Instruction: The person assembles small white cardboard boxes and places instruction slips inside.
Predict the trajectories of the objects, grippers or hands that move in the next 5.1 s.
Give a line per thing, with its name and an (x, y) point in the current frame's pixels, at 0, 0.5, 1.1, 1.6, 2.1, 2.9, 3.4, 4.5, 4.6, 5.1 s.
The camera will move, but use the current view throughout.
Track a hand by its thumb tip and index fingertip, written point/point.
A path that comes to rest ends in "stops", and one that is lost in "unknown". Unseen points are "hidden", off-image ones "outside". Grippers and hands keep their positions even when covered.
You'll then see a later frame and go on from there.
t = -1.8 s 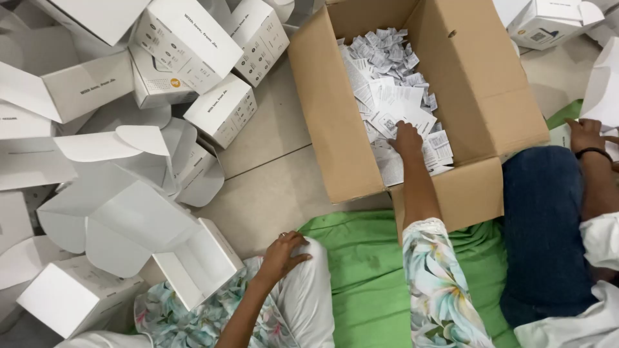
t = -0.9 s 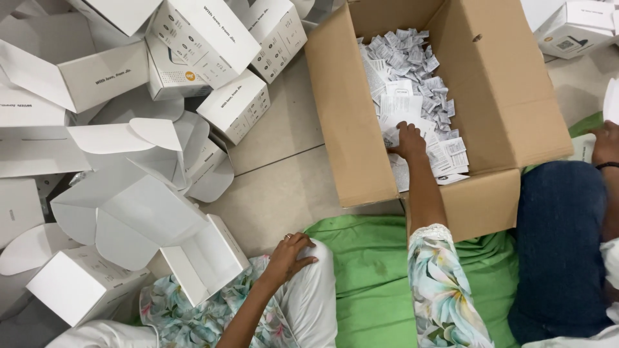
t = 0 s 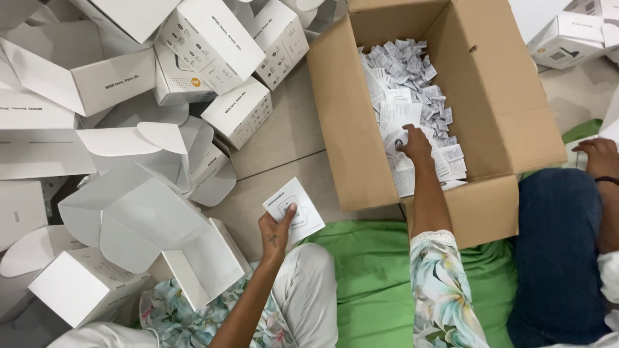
white product box with hinged lid: (186, 246) (186, 246) (186, 246) (186, 246) (186, 246) (186, 246) (186, 246) (186, 246) (186, 246) (171, 268)
white QR code card: (294, 210) (277, 213) (246, 216) hidden hidden hidden hidden hidden hidden hidden
white instruction slip with round logo: (399, 138) (409, 131) (271, 219) (210, 249) stops
small white sachet: hidden hidden hidden hidden hidden hidden hidden (249, 252) (189, 310) outside
left hand: (294, 205)/(293, 206) (274, 211)/(275, 214) (258, 220)/(254, 210) (204, 262)/(183, 251) (315, 274)/(313, 257) (317, 263)/(315, 247) (304, 269)/(308, 253) (286, 241)/(280, 225) (256, 238)/(248, 224) (167, 270)/(153, 262)
right hand: (397, 150)/(405, 127) (418, 135)/(429, 130) (276, 228)/(286, 206) (223, 261)/(233, 255) (432, 130)/(433, 129) (447, 138)/(448, 136) (438, 155)/(444, 152) (304, 175)/(305, 173) (265, 209)/(267, 202) (208, 259)/(211, 245)

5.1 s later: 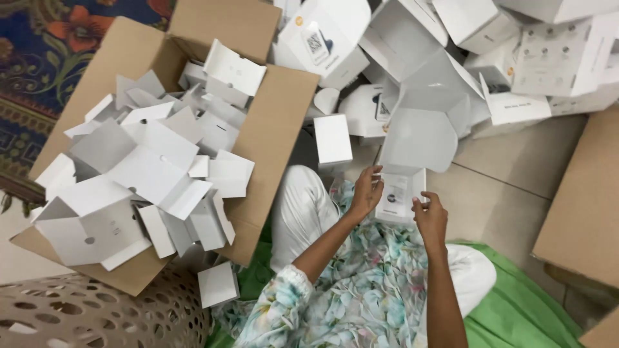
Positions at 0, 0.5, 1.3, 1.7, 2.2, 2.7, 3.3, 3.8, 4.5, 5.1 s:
white product box with hinged lid: (404, 179) (396, 206) stops
long white cardboard insert: hidden hidden (191, 100) (191, 100) (200, 81) (162, 47) (153, 24) (171, 59) stops
small white slotted cardboard insert: hidden hidden hidden hidden hidden hidden hidden (198, 73) (366, 142) (412, 189)
left hand: (380, 177)/(379, 165) (257, 98)/(227, 97) (224, 141)/(214, 138) (222, 77)/(223, 78) (188, 80)/(188, 77) (136, 39)/(147, 34) outside (219, 84)/(228, 69) (338, 134)/(352, 145) (382, 188)/(383, 183)
right hand: (413, 197)/(420, 191) (301, 180)/(302, 164) (303, 125)/(300, 117) (253, 131)/(256, 122) (255, 133)/(253, 121) (256, 134)/(255, 123) (263, 142)/(258, 127) (268, 140)/(264, 126) (414, 134)/(412, 106) (413, 197)/(422, 191)

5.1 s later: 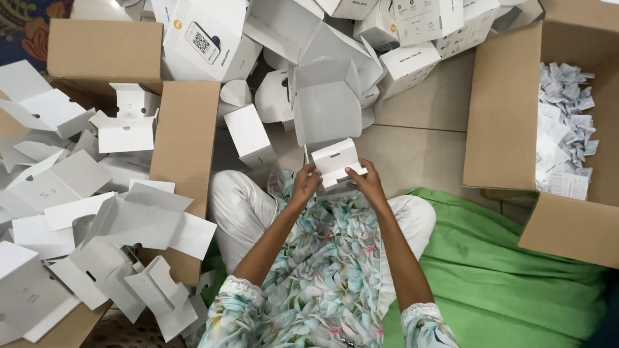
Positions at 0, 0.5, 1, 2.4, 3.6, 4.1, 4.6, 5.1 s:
small white slotted cardboard insert: (338, 162) (328, 159) (331, 165) (318, 200) stops
white cardboard insert with round hole: (126, 123) (126, 123) (126, 123) (153, 103) (359, 178) (354, 178) (344, 178) (336, 176)
left hand: (318, 170)/(319, 164) (324, 179)/(309, 157) (318, 177)/(317, 168) (131, 144)/(120, 115) (337, 193)/(329, 172) (333, 198)/(322, 177) (320, 189)/(313, 160) (309, 185)/(319, 153)
right hand: (347, 168)/(355, 158) (340, 181)/(342, 170) (347, 177)/(346, 177) (268, 163)/(264, 155) (367, 172)/(376, 173) (368, 168)/(375, 173) (358, 181)/(365, 161) (353, 187)/(355, 148)

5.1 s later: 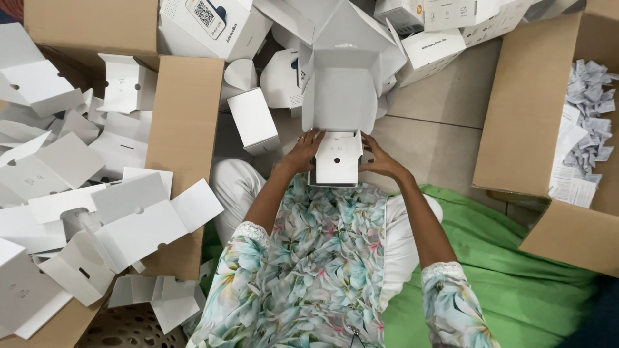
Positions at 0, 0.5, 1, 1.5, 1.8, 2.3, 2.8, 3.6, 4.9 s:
white product box with hinged lid: (338, 135) (332, 141) (333, 150) (334, 157) (333, 161) (339, 158) (340, 150) (344, 148) (349, 136)
white cardboard insert with round hole: (338, 158) (328, 159) (328, 162) (329, 153) (328, 152) (331, 158) (333, 162) (338, 167) (346, 144)
left hand: (309, 164)/(322, 132) (304, 151)/(315, 138) (307, 151)/(319, 144) (313, 141)/(322, 127) (310, 154)/(307, 133) (315, 151)/(311, 141) (312, 165)/(313, 140) (316, 168)/(312, 141) (317, 176)/(317, 148)
right hand: (356, 170)/(361, 129) (346, 167)/(361, 128) (345, 156)/(365, 144) (352, 147)/(362, 157) (355, 149)/(358, 160) (356, 161)/(368, 160) (355, 171)/(357, 145) (358, 176)/(364, 149) (344, 156)/(341, 141)

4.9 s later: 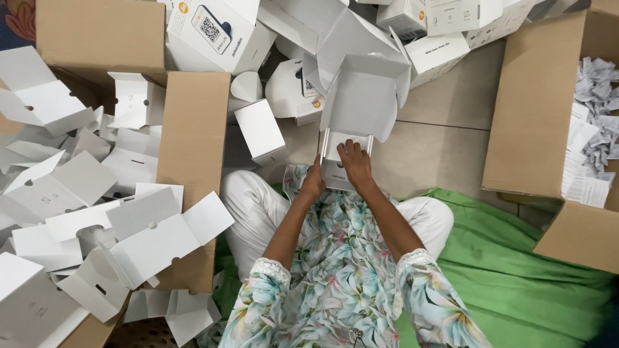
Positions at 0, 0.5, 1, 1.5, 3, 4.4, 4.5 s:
white product box with hinged lid: (349, 140) (347, 135) (350, 150) (345, 160) (351, 153) (363, 150) (363, 151)
left hand: (320, 181)/(318, 153) (330, 117)/(310, 96) (323, 153)/(324, 142) (318, 156)/(324, 151) (310, 137)/(317, 134) (335, 148)/(330, 143) (335, 148)/(331, 142)
right hand: (346, 161)/(341, 145) (376, 109)/(392, 96) (369, 153)/(368, 148) (365, 179)/(370, 154) (403, 141)/(388, 138) (390, 142)/(388, 151) (389, 147)/(387, 154)

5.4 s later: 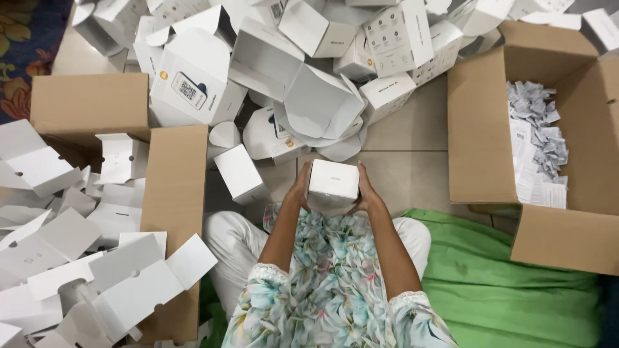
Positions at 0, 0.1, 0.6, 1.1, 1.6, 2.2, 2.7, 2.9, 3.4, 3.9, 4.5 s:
white product box with hinged lid: (334, 186) (332, 191) outside outside outside outside outside outside hidden hidden hidden
empty white product box with hinged lid: (284, 77) (284, 77) (284, 77) (284, 77) (284, 77) (266, 53) (264, 75) (303, 118) (311, 165) (311, 168) (309, 158)
left hand: (308, 161)/(305, 176) (308, 166)/(319, 187) (290, 141)/(301, 134) (301, 144)/(308, 133) (328, 146)/(328, 137) (318, 152)/(316, 127) (252, 111)/(232, 80) (257, 142)/(256, 135) (296, 196)/(289, 187) (292, 202)/(285, 190) (367, 197)/(369, 178)
right hand: (364, 161)/(359, 170) (357, 168)/(336, 184) outside (404, 73)/(391, 69) (359, 173)/(355, 171) (320, 73)/(317, 64) (316, 30)/(322, 31) (309, 24)/(310, 24) (334, 190)/(344, 178) (334, 196)/(338, 197) (419, 153)/(423, 149)

